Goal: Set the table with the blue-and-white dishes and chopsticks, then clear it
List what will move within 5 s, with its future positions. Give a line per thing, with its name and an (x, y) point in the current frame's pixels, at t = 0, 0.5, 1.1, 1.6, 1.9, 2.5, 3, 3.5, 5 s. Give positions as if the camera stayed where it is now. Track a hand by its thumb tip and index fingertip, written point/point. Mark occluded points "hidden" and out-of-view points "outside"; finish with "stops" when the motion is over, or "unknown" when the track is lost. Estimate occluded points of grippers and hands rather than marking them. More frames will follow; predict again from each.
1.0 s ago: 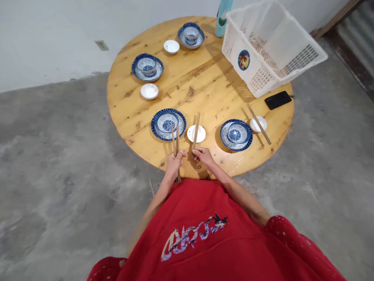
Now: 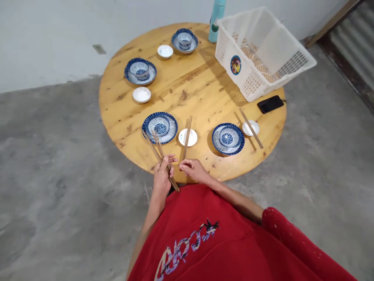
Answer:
pair of wooden chopsticks: (165, 160) (174, 158) (169, 158) (171, 153) (177, 152) stops
pair of wooden chopsticks: (160, 162) (171, 160) (165, 160) (167, 154) (173, 154) stops
left hand: (169, 156)/(174, 156) (180, 156)/(183, 156) (173, 156)/(176, 155) (175, 151)/(178, 151) (181, 151)/(184, 151) stops
right hand: (182, 166)/(180, 169) (186, 167)/(187, 172) (178, 174)/(183, 178) (262, 143)/(257, 141) (258, 137)/(260, 136) (256, 138)/(255, 139) (256, 138)/(255, 139) (257, 136)/(258, 134) (252, 137)/(249, 136)

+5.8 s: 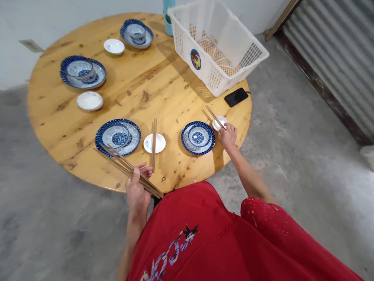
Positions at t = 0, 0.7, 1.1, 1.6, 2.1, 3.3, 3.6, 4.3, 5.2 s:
pair of wooden chopsticks: (133, 170) (137, 171) (119, 186) (29, 234) outside (0, 109) outside outside (53, 95)
pair of wooden chopsticks: (129, 173) (133, 175) (113, 190) (22, 239) outside outside outside outside (45, 72)
left hand: (138, 166)/(145, 165) (137, 165)/(146, 162) (112, 182)/(127, 176) (11, 239)/(51, 217) outside outside outside outside/(11, 75) (41, 81)/(48, 88)
right hand: (221, 132)/(220, 131) (198, 139)/(196, 140) (128, 192)/(133, 195) (44, 246)/(58, 244) outside/(15, 214) outside outside outside (33, 102)/(35, 109)

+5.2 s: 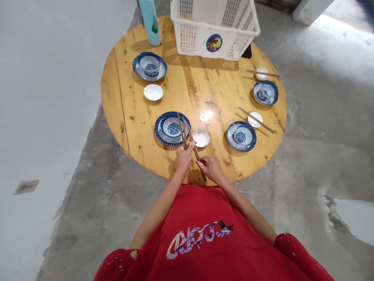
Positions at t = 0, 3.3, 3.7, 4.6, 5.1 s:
pair of wooden chopsticks: (195, 149) (199, 139) stops
pair of wooden chopsticks: (183, 138) (165, 155) (165, 155) (177, 155) (187, 161)
left hand: (195, 143)/(195, 145) (173, 159)/(175, 156) (173, 160)/(175, 157) (186, 158)/(189, 155) (194, 165)/(197, 163)
right hand: (197, 162)/(200, 166) (197, 145)/(202, 145) (197, 145)/(202, 145) (197, 159)/(196, 162) (187, 185)/(187, 185)

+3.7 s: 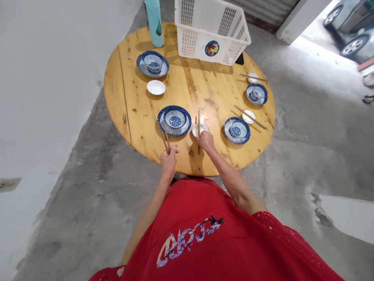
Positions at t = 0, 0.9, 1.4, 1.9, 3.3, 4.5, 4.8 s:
pair of wooden chopsticks: (167, 144) (180, 141) (189, 149) (193, 164) (122, 167) (140, 104) (144, 97)
left hand: (175, 147)/(177, 146) (189, 143)/(191, 143) (196, 151)/(197, 152) (193, 163)/(194, 162) (122, 171)/(129, 169) (122, 116)/(123, 122) (127, 108)/(132, 110)
right hand: (197, 136)/(201, 137) (198, 147)/(197, 151) (189, 171)/(188, 172) (190, 183)/(192, 184) (125, 182)/(128, 186) (128, 102)/(130, 107) (131, 93)/(134, 100)

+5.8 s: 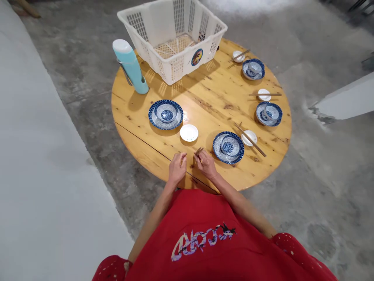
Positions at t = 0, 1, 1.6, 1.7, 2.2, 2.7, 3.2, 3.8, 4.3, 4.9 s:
pair of wooden chopsticks: (199, 155) (185, 138) (187, 135) (187, 135) (187, 135) (187, 135) (186, 139) (187, 136) stops
left hand: (186, 158)/(188, 155) (181, 153)/(181, 151) (184, 152)/(182, 150) (184, 152)/(182, 149) (182, 150)/(182, 149) (185, 149)/(182, 147) (178, 155)/(174, 151) (183, 148)/(180, 149) stops
right hand: (196, 156)/(194, 158) (180, 147)/(183, 150) (183, 149)/(182, 150) (183, 149)/(182, 150) (183, 148)/(183, 149) (186, 148)/(185, 150) (196, 162)/(195, 163) stops

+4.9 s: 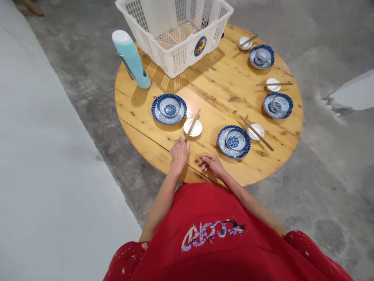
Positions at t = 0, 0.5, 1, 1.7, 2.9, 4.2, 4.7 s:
left hand: (187, 142)/(183, 142) (183, 141)/(186, 147) (184, 141)/(186, 147) (178, 154)/(178, 149) (268, 204)/(264, 203) (305, 162)/(300, 162) (303, 164)/(298, 164)
right hand: (201, 158)/(201, 159) (202, 159)/(201, 159) (202, 158)/(201, 159) (202, 160)/(202, 160) (286, 213)/(276, 209) unknown

